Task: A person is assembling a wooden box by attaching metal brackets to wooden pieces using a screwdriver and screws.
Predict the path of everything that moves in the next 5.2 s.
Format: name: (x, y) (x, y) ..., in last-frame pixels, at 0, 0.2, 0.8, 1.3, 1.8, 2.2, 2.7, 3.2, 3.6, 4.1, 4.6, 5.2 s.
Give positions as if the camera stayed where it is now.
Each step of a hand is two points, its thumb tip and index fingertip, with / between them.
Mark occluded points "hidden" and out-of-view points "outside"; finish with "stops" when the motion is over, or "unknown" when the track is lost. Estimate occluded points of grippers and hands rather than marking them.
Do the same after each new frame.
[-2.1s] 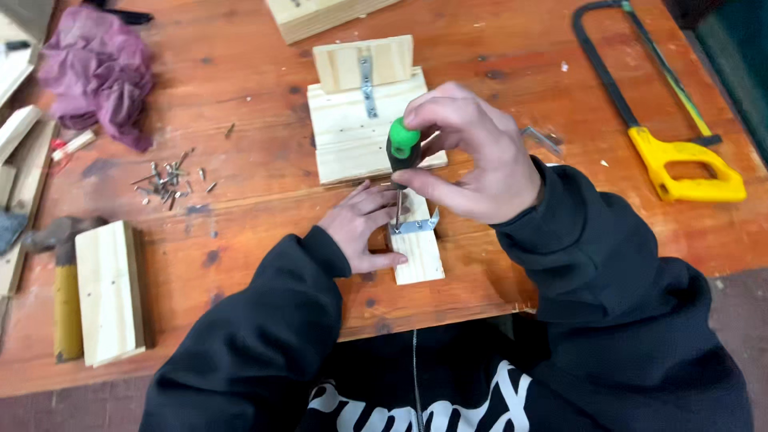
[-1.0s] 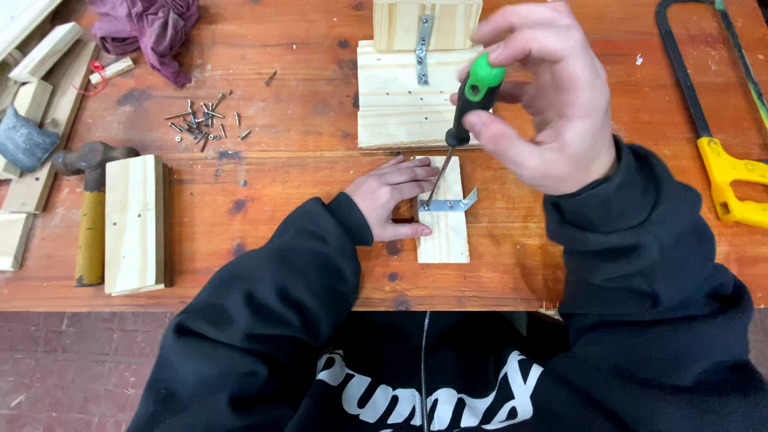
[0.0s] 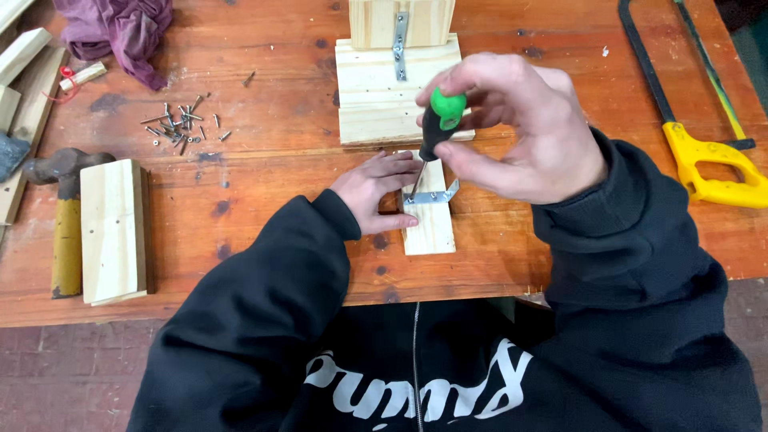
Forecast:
green and black screwdriver: (431, 144) (426, 141) (434, 124) (503, 101) (521, 167) (518, 168) (531, 143) stops
small wooden piece with metal bracket: (427, 206) (428, 207) (426, 203) (428, 202) (426, 201) (426, 201) (434, 195) (439, 192) (476, 190) (501, 188) (501, 205) (483, 212)
left hand: (415, 224)/(422, 176) (415, 224)/(421, 177) (416, 222)/(422, 177) (416, 227)/(421, 178) (412, 236)/(422, 182) (411, 223)/(420, 181) (408, 203)/(409, 181) (391, 159)/(385, 140) (382, 147)/(374, 118) (385, 158)/(375, 133) (413, 174)/(412, 154) (428, 190)/(429, 196)
right hand: (434, 145)/(448, 86) (426, 136)/(451, 80) (439, 123)/(464, 73) (514, 79)/(590, 43) (527, 196)/(565, 225) (517, 199)/(529, 206) (436, 256)/(464, 216) (448, 230)/(473, 192) (481, 222)/(536, 165) (522, 204)/(595, 140) (531, 196)/(543, 141) (501, 188)/(508, 146)

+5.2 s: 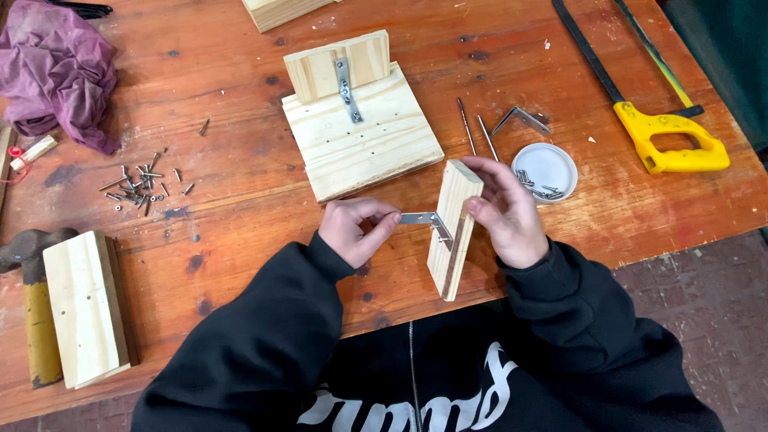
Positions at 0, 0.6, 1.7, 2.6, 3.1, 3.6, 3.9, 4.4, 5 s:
small wooden piece with metal bracket: (454, 228) (445, 223) (456, 185) (460, 178) (457, 178) (424, 178) stops
wooden base with upright side panel: (358, 119) (358, 119) (355, 117) (347, 126) (350, 198) stops
left hand: (397, 215)/(399, 219) (388, 213)/(393, 222) (362, 198)/(343, 165) (371, 212)/(353, 180) (409, 273)/(396, 229) (418, 260)/(393, 225) (424, 255)/(387, 220) stops
right hand: (465, 203)/(466, 159) (452, 223)/(457, 205) (474, 198)/(473, 165) (479, 191)/(479, 154) (472, 182)/(459, 145) (424, 178)/(421, 145) (418, 177)/(413, 148) (406, 178)/(411, 144) (458, 168)/(463, 135)

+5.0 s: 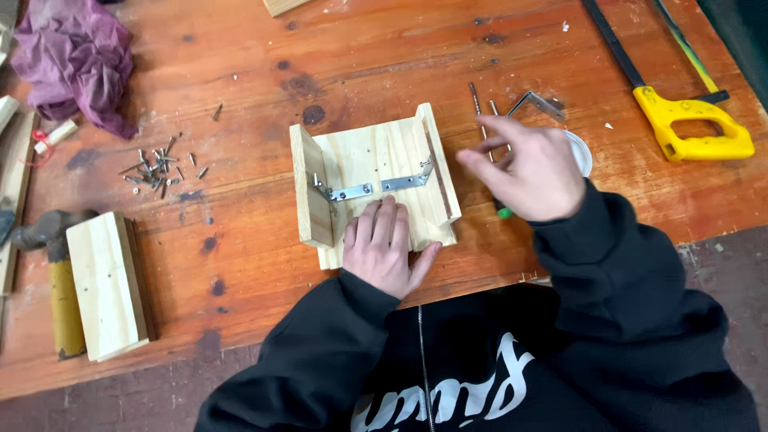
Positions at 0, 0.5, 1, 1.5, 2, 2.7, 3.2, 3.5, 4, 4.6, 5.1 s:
small metal screw: hidden hidden hidden (548, 158) (572, 176) (435, 205) hidden hidden hidden hidden hidden
left hand: (438, 242)/(402, 207) (542, 277)/(533, 255) (592, 266)/(565, 196) (572, 258)/(555, 196) (574, 242)/(571, 210) (427, 207)/(428, 202) (427, 206)/(395, 185) (417, 210)/(397, 195) (415, 209)/(398, 193) (412, 210)/(400, 192) (409, 206)/(400, 186)
right hand: (470, 153)/(476, 120) (577, 187)/(570, 177) (552, 168)/(552, 152) (553, 166)/(553, 163) (568, 181)/(587, 145) (439, 206)/(432, 197) (403, 166)/(405, 168) (403, 175)/(403, 176) (411, 172)/(411, 175) (408, 169)/(413, 169) (429, 154)/(430, 140)

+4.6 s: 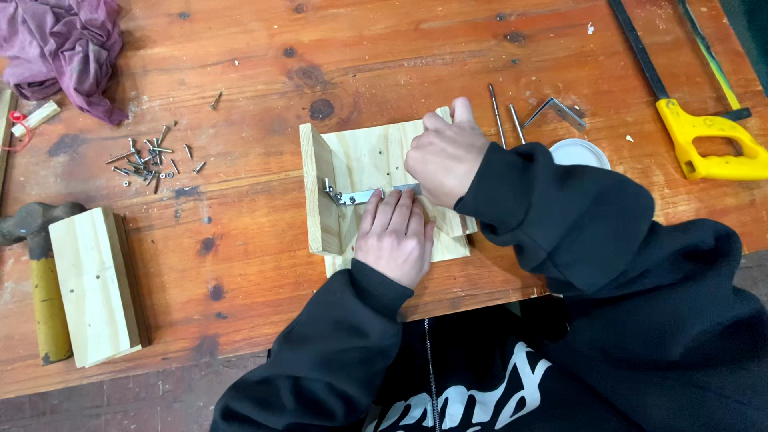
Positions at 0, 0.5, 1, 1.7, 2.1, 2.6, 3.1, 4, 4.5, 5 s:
green and black screwdriver: (500, 132) (500, 132) (500, 132) (655, 49) (491, 100) (485, 102) (478, 102) (460, 111) (470, 112) (469, 109)
left hand: (431, 220)/(418, 200) (427, 216)/(418, 194) (429, 216)/(424, 191) stops
right hand: (426, 175)/(431, 174) (457, 165)/(459, 150) (509, 218)/(525, 183) (708, 44)/outside (526, 77)/outside (508, 82)/(507, 0) (500, 71)/outside (447, 91)/(466, 21) (487, 93)/(495, 35) (455, 107)/(502, 37)

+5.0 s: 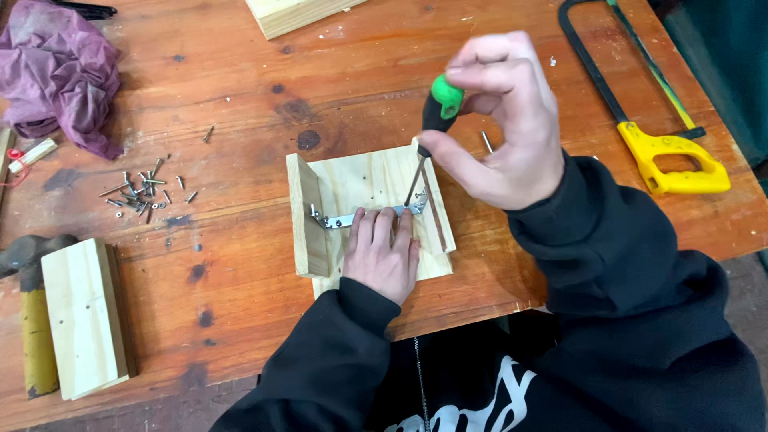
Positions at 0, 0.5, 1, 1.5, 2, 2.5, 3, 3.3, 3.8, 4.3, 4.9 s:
green and black screwdriver: (428, 139) (424, 145) (416, 152) (421, 156) (417, 157) (415, 159) (402, 159) (424, 160) (414, 168) (401, 167) (402, 170)
right hand: (420, 137)/(454, 78) (418, 139)/(452, 91) (432, 155)/(438, 102) (417, 148)/(441, 112) (401, 156)/(420, 115) (405, 160)/(412, 123) (403, 164)/(394, 125) (412, 149)/(438, 116) (401, 162)/(422, 128) (392, 174)/(392, 126) (391, 173)/(397, 134)

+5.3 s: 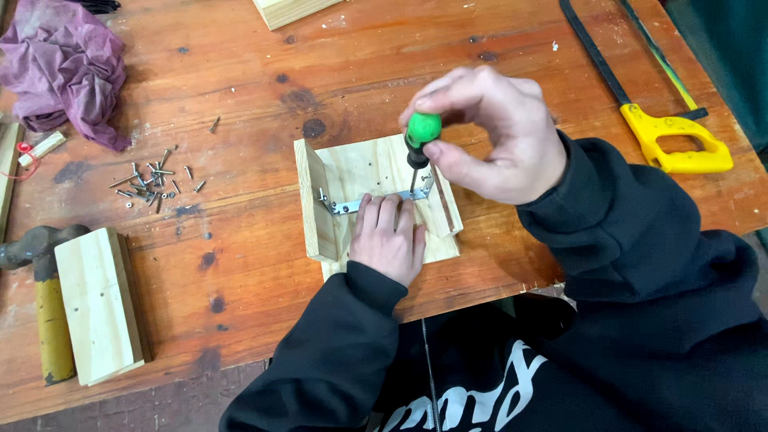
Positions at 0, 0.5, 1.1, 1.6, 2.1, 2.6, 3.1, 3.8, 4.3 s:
green and black screwdriver: (418, 154) (417, 144) (420, 140) (408, 153) (428, 140) (419, 143) (527, 99) (496, 206) (494, 204)
small metal screw: (412, 194) (412, 194) (411, 195) (412, 193) (410, 193) (411, 193) (416, 179) stops
left hand: (422, 228)/(408, 202) (421, 225)/(408, 203) (421, 226)/(407, 201) (422, 227)/(408, 201) (421, 225)/(409, 201) (421, 225)/(408, 201) (440, 247)/(414, 221) (437, 241)/(424, 201) (428, 201)/(432, 197)
right hand: (427, 149)/(425, 108) (427, 142)/(428, 89) (412, 138)/(432, 85) (415, 158)/(421, 92) (397, 129)/(435, 103) (419, 138)/(417, 85) (562, 99)/(645, 53) (497, 234)/(514, 224) (555, 182)/(558, 180)

